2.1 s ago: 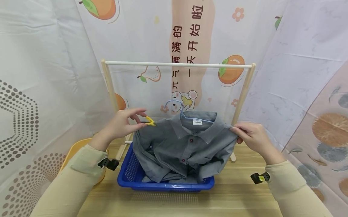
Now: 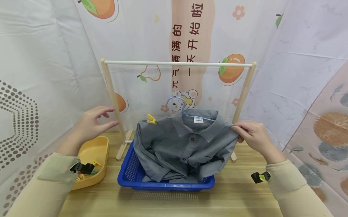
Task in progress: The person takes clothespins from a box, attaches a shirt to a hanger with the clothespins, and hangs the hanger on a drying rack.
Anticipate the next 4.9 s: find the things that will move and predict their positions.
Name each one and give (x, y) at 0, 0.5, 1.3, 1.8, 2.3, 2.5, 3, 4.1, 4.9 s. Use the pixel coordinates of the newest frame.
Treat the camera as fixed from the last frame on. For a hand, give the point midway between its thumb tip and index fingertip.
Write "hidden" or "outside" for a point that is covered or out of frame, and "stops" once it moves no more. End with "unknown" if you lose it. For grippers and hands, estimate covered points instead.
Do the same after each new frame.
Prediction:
left hand: (113, 117) (107, 120) (100, 127) (99, 133) (98, 137) (98, 138) (99, 143) (99, 154) (99, 159)

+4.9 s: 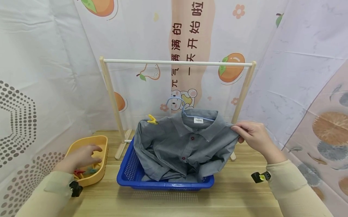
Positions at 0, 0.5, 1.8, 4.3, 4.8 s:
left hand: (98, 158) (98, 162) (91, 165) unknown

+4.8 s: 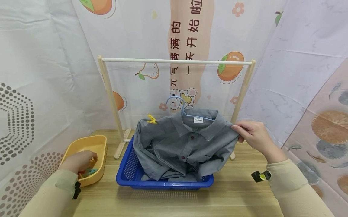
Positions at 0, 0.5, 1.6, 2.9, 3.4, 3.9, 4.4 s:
yellow clothespin: hidden hidden (92, 151) (102, 136) (108, 134) (111, 131) (111, 130)

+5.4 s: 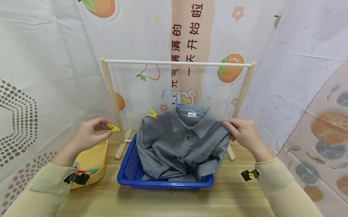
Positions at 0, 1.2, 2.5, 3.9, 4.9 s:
yellow clothespin: (153, 115) (151, 115) (149, 119) (147, 115) (146, 117)
yellow clothespin: (113, 128) (123, 125) (143, 122) (143, 120) (157, 118)
left hand: (108, 130) (118, 127) (138, 124) (138, 123) (153, 119)
right hand: (223, 126) (216, 127) stops

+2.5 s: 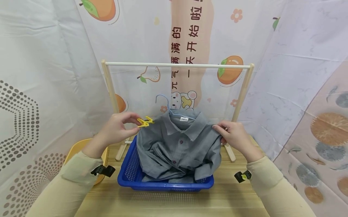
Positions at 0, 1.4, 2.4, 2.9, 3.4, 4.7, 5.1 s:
yellow clothespin: (143, 123) (143, 122) (156, 119) (170, 118) (182, 118) (198, 118) (201, 119)
left hand: (138, 126) (138, 124) (153, 120) (166, 119) (179, 120) (196, 118) (200, 119)

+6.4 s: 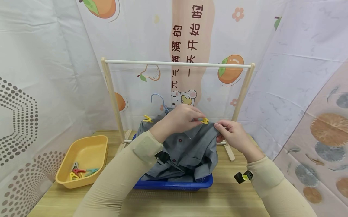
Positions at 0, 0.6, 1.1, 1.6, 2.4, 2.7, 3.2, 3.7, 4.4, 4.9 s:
yellow clothespin: (205, 121) (206, 122) (206, 122) (207, 121) (210, 125) (208, 124) (212, 123) (215, 124) (219, 121) (220, 120)
left hand: (203, 121) (205, 122) (206, 124) (208, 121) (211, 125) (208, 125) (194, 121) (172, 116) (148, 115) (140, 114)
right hand: (213, 128) (213, 128) (213, 129) (215, 130) (218, 135) (215, 135) (216, 134) (220, 136) (221, 131) (223, 130)

